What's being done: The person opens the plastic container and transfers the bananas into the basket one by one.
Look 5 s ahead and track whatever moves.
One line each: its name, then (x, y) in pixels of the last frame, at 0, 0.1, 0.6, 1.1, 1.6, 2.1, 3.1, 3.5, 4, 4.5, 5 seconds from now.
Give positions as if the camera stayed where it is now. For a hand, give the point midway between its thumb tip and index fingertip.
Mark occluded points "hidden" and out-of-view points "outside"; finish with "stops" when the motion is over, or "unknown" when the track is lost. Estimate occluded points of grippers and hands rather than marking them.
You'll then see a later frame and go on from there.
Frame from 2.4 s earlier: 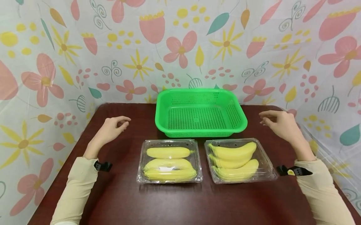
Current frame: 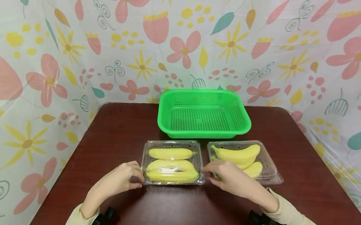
clear plastic clamshell container: (172, 163) (172, 163) (172, 163) (171, 163) (171, 163) (172, 163) (172, 161) (173, 160) (171, 157) (171, 157) (168, 157)
left hand: (149, 185) (149, 185) (144, 185) (145, 184) (145, 183) (145, 183) (147, 183) (150, 177) (149, 177) (148, 177) (143, 176)
right hand: (211, 175) (210, 177) (209, 184) (208, 183) (210, 180) (209, 180) (209, 177) (208, 177) (208, 169) (209, 170) (202, 170)

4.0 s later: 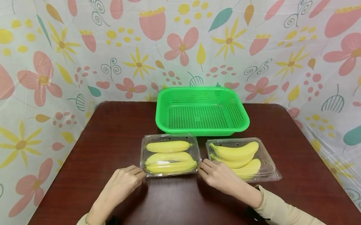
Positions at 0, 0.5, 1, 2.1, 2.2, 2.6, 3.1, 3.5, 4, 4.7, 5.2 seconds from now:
clear plastic clamshell container: (170, 156) (170, 156) (166, 156) (158, 157) stops
left hand: (147, 177) (147, 176) (142, 176) (132, 171) (131, 167) (130, 160) (129, 151) (129, 136) (131, 122) (136, 117) (135, 117)
right hand: (207, 168) (208, 168) (201, 169) (194, 166) (194, 163) (196, 154) (194, 143) (193, 132) (195, 122) (193, 118) (191, 120)

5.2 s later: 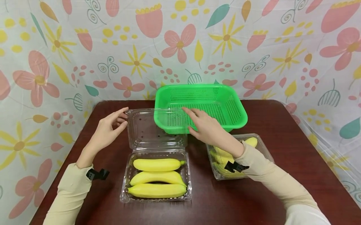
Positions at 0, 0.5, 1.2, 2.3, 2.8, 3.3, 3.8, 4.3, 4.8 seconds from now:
yellow banana: (157, 191) (157, 191) (156, 191) (155, 191) (157, 191) (158, 191) (158, 191) (159, 192) (162, 180)
right hand: (190, 117) (184, 139) (173, 185) (181, 192) (184, 189) (183, 193) (188, 190) (189, 188) (191, 178)

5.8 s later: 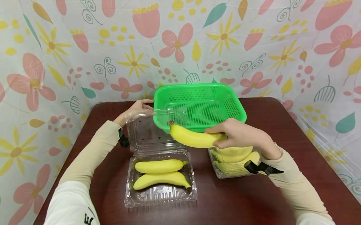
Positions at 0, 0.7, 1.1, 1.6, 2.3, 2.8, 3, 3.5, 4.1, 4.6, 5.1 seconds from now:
yellow banana: (196, 139) (212, 120) (214, 111) (211, 111) (203, 116) (213, 123) stops
right hand: (216, 141) (231, 123) (232, 115) (229, 114) (223, 118) (222, 113) (221, 112) (212, 121) (197, 140) (190, 153) (181, 169)

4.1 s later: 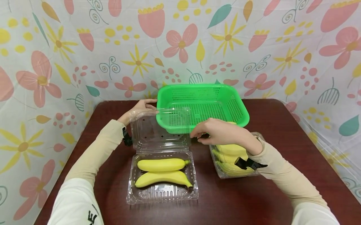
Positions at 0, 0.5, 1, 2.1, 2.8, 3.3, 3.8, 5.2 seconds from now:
yellow banana: (162, 165) (162, 165) (162, 165) (160, 166) (160, 166) (159, 164) (157, 162) (176, 142)
right hand: (200, 140) (193, 153) (184, 168) (171, 165) (173, 167) (172, 165) (171, 163) (191, 142)

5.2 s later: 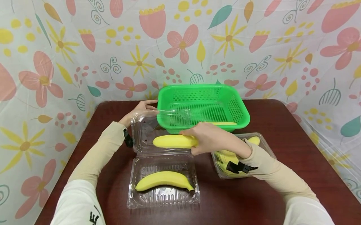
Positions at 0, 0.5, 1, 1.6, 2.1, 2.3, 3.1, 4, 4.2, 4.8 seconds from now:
yellow banana: (177, 142) (190, 131) (202, 123) (210, 112) (213, 106) (212, 110) (212, 119) (210, 115) (206, 107) (206, 107)
right hand: (191, 142) (208, 130) (219, 121) (227, 112) (228, 108) (227, 110) (224, 117) (222, 119) (221, 119) (217, 117)

